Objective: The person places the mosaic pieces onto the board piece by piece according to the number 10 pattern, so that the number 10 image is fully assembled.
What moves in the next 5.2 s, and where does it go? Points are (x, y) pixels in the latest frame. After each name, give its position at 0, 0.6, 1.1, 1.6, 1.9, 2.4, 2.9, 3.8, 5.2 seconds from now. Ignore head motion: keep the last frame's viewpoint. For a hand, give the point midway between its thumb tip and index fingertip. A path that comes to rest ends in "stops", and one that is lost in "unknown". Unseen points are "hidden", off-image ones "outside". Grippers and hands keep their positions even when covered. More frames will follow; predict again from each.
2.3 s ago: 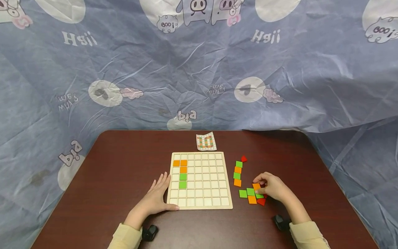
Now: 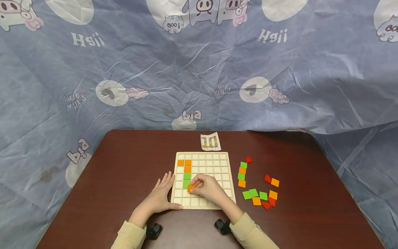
green square tile: (244, 165) (244, 165) (244, 165) (244, 165) (244, 165) (244, 165) (244, 165) (245, 166) (187, 184)
right hand: (195, 189) (190, 192) (190, 193) (196, 184) (214, 171) (242, 163) (246, 165) (247, 167) (189, 183)

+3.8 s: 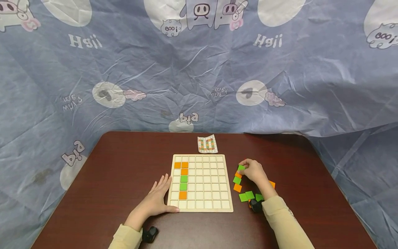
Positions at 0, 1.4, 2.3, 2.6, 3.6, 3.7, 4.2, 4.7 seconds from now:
green square tile: (241, 168) (183, 186) (175, 193) stops
right hand: (244, 169) (186, 185) (179, 192) (179, 193) (216, 170) (222, 169) (238, 168) (242, 172)

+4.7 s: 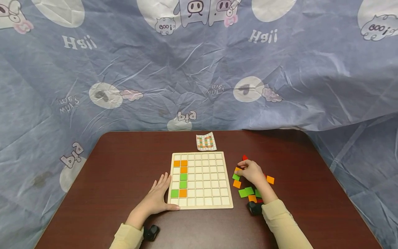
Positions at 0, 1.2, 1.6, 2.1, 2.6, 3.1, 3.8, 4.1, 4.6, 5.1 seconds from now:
orange square tile: (238, 170) (240, 167) (232, 164) (210, 172) (195, 185) (191, 191) stops
right hand: (241, 169) (243, 168) (234, 165) (214, 174) (200, 184) (196, 189) (195, 191) (195, 191) (201, 183) (226, 162)

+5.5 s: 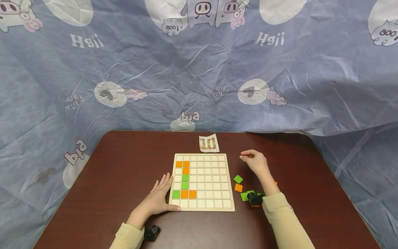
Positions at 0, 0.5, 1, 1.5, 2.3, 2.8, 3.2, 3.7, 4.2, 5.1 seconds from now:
red quarter-circle tile: (248, 160) (248, 160) (247, 160) (244, 161) (211, 164) (203, 163) stops
right hand: (246, 155) (251, 158) (251, 162) (248, 163) (215, 161) (209, 162) (206, 162) (206, 163) (206, 164) (231, 165)

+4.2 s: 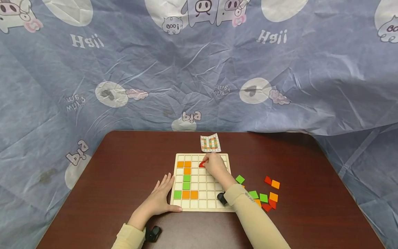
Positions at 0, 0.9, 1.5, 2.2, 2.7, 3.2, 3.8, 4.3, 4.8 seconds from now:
green square tile: (240, 179) (240, 179) (239, 179) (240, 180) (238, 171) (228, 163) (214, 161) (209, 163) (209, 164)
right hand: (207, 164) (232, 165) (242, 179) (242, 182) (241, 174) (233, 164) (218, 161) (214, 162) (214, 162)

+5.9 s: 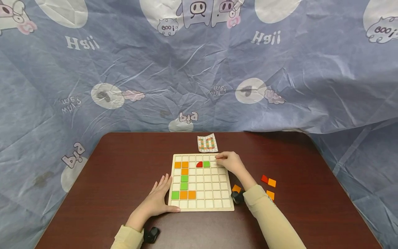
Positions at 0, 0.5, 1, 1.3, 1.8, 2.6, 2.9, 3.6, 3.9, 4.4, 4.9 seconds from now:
red quarter-circle tile: (265, 179) (265, 179) (265, 179) (264, 178) (262, 177) (245, 167) (232, 164) (217, 161) (214, 162) stops
right hand: (220, 159) (243, 162) (266, 171) (267, 177) (266, 180) (250, 169) (236, 164) (222, 160) (218, 161) (217, 164) (220, 161)

